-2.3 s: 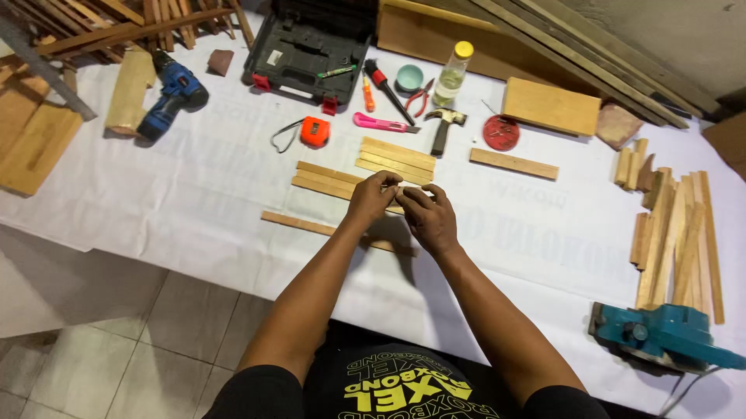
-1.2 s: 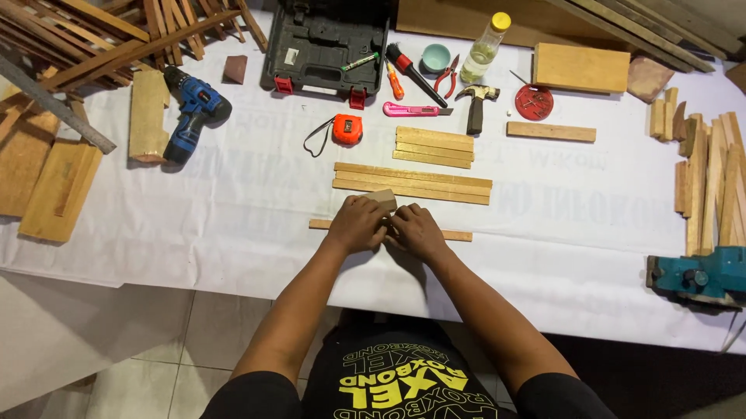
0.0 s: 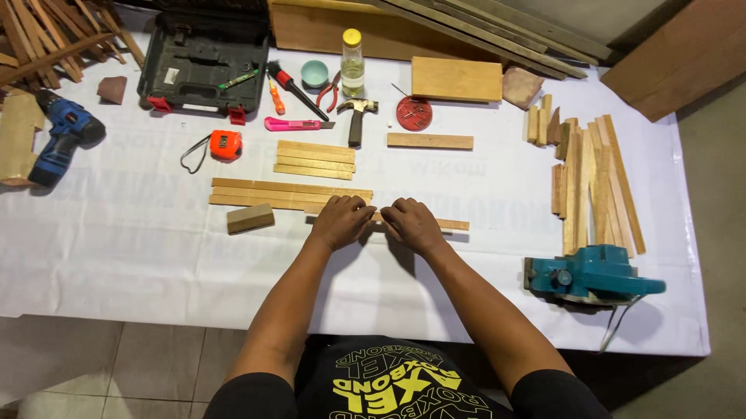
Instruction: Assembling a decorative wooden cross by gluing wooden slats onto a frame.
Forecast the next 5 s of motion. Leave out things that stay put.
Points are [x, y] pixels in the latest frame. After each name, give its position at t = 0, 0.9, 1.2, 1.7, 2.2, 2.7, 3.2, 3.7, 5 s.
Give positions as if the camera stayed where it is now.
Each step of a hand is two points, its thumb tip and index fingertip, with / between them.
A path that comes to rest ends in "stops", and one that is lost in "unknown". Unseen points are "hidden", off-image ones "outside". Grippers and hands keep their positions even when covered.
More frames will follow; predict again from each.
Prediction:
long wooden slat: [387, 220] [432, 180] [433, 181] [428, 193] stops
sandpaper-wrapped sanding block: [249, 219] [249, 219] [249, 219] [249, 219] [264, 222] [278, 226] [296, 227] [399, 208] [421, 194]
left hand: [369, 221]/[373, 211] [420, 172]/[422, 167] [420, 173]/[422, 167] [374, 190]/[375, 179] [285, 215]/[283, 202] [268, 236]/[261, 224] [283, 228]/[280, 220] [391, 216]/[392, 209] [418, 198]/[416, 193]
right hand: [386, 222]/[385, 213] [419, 187]/[432, 182] [421, 187]/[433, 181] [383, 187]/[390, 172] [289, 215]/[289, 200] [275, 232]/[274, 225] [293, 225]/[295, 220] [405, 216]/[408, 208] [433, 200]/[433, 191]

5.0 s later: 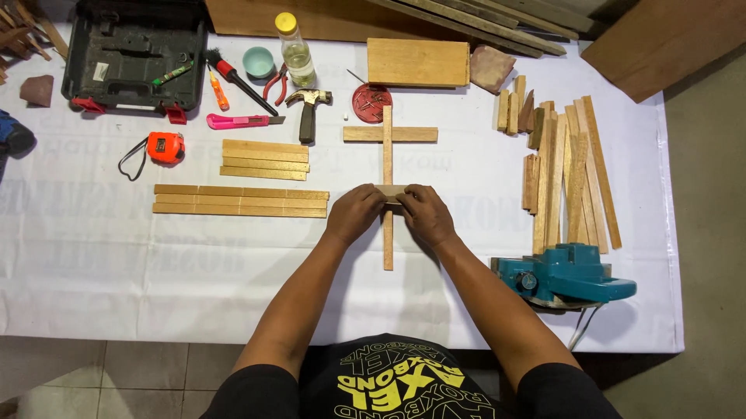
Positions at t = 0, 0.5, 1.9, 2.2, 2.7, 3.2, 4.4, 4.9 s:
sandpaper-wrapped sanding block: [392, 194] [393, 177] [385, 193] [390, 176] [393, 148] [393, 174] [395, 147] [390, 186]
left hand: [384, 205]/[381, 199] [386, 190]/[387, 179] [375, 200]/[375, 193] [381, 179]/[380, 174] [388, 151]/[387, 146] [385, 180]/[384, 174] [389, 152]/[389, 142] [382, 195]/[381, 186]
right hand: [399, 206]/[399, 196] [399, 190]/[396, 175] [396, 205]/[391, 190] [402, 186]/[398, 173] [404, 154]/[401, 142] [402, 183]/[399, 171] [407, 156]/[403, 140] [400, 197]/[397, 183]

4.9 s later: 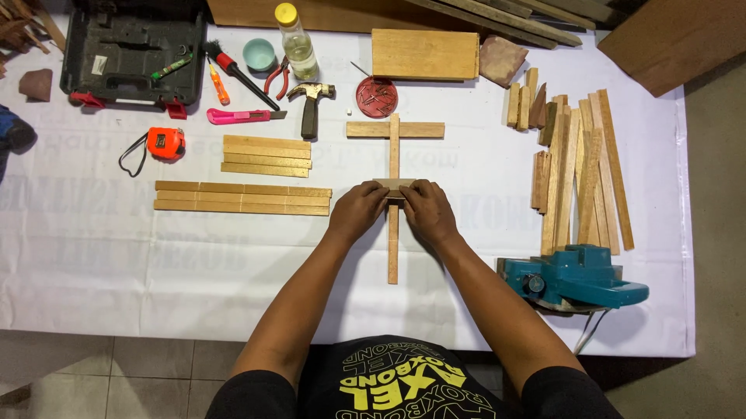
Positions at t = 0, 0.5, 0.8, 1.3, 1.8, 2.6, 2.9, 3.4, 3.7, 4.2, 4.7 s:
sandpaper-wrapped sanding block: [395, 189] [391, 193] [395, 166] [399, 142] [389, 180] [385, 249] [383, 257] [384, 241] [384, 216] [392, 167] [395, 140]
left hand: [386, 200]/[386, 190] [382, 204]/[382, 195] [387, 179]/[387, 169] [392, 152]/[392, 143] [382, 192]/[381, 183] [377, 261]/[377, 252] [374, 270]/[375, 260] [374, 253]/[375, 244] [376, 227]/[376, 218] [384, 181]/[385, 170] [387, 154]/[388, 144]
right hand: [404, 202]/[402, 187] [399, 208]/[398, 193] [405, 180]/[402, 165] [410, 155]/[407, 140] [399, 193]/[396, 179] [395, 263]/[391, 249] [395, 272]/[389, 257] [395, 255]/[391, 241] [395, 230]/[392, 215] [403, 182]/[399, 166] [406, 154]/[403, 140]

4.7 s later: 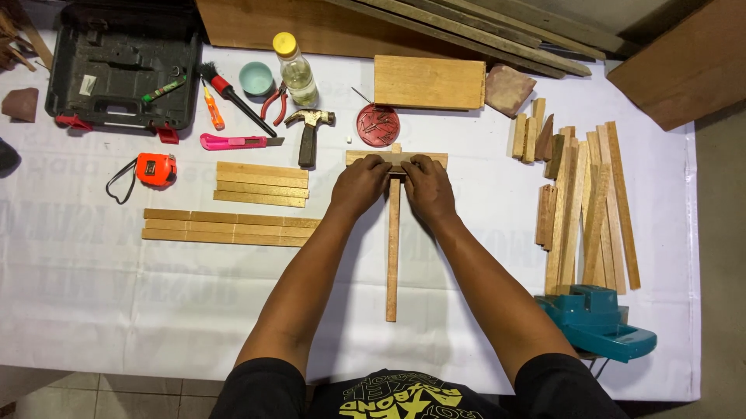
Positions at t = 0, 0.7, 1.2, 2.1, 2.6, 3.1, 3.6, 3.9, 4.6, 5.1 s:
sandpaper-wrapped sanding block: [395, 163] [385, 220] [383, 266] [384, 298] [384, 248] [388, 191] [390, 183] [386, 238] [388, 274] [389, 235]
left hand: [387, 176]/[388, 166] [377, 231]/[377, 223] [375, 278]/[375, 268] [374, 308]/[375, 299] [374, 256]/[374, 250] [378, 202]/[379, 194] [381, 193]/[381, 182] [377, 246]/[380, 236] [378, 285]/[381, 276] [382, 246]/[382, 237]
right hand: [407, 178]/[403, 163] [395, 234]/[393, 219] [394, 281]/[390, 267] [396, 314]/[392, 298] [395, 260]/[392, 247] [400, 205]/[396, 191] [402, 194]/[398, 179] [402, 247]/[395, 231] [398, 286]/[395, 270] [400, 247]/[398, 231]

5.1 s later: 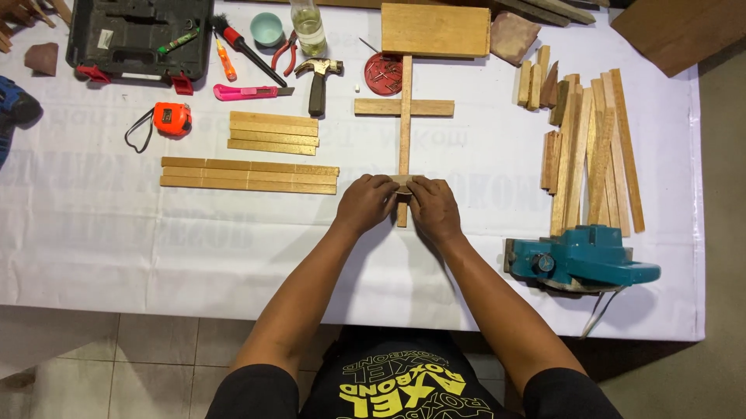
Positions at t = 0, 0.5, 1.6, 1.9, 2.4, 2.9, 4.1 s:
sandpaper-wrapped sanding block: [401, 185] [404, 141] [401, 212] [399, 206] [403, 171] [404, 138] [393, 230]
left hand: [394, 196]/[395, 187] [397, 151]/[398, 143] [392, 224]/[395, 213] [392, 220]/[395, 210] [395, 180]/[396, 171] [399, 147]/[398, 138] [386, 243]/[388, 232]
right hand: [412, 196]/[409, 181] [413, 153]/[411, 137] [413, 223]/[410, 208] [410, 221]/[409, 203] [409, 183]/[409, 166] [412, 148]/[410, 131] [401, 245]/[402, 227]

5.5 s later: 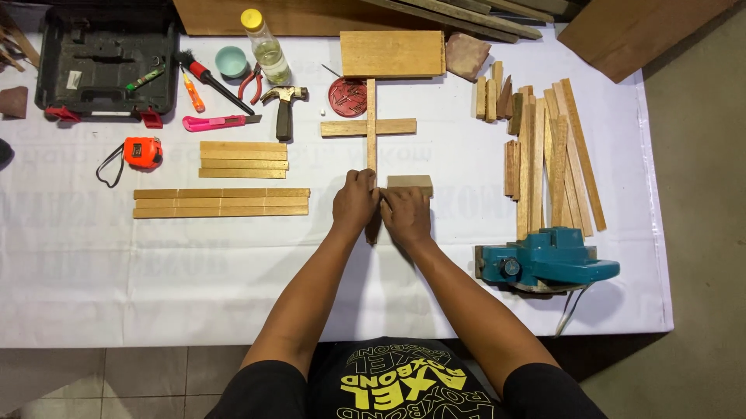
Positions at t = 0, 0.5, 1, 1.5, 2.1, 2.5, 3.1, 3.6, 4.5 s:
long wooden slat: [372, 162] [368, 181] [373, 196] stops
sandpaper-wrapped sanding block: [409, 185] [409, 185] [409, 185] [409, 185] [417, 180] [396, 182] [370, 240] [370, 223] [370, 166]
left hand: [379, 190]/[371, 174] [361, 201]/[358, 190] [372, 222]/[364, 204] [380, 213]/[375, 195] [406, 187]/[401, 185] [391, 189]/[394, 179] [360, 250]/[363, 241] [362, 232]/[364, 223] [361, 178]/[363, 167]
right hand: [382, 205]/[381, 190] [371, 202]/[370, 188] [378, 214]/[377, 199] [391, 211]/[391, 201] [417, 194]/[416, 178] [406, 188]/[402, 175] [382, 251]/[377, 235] [383, 236]/[378, 219] [383, 179]/[376, 163]

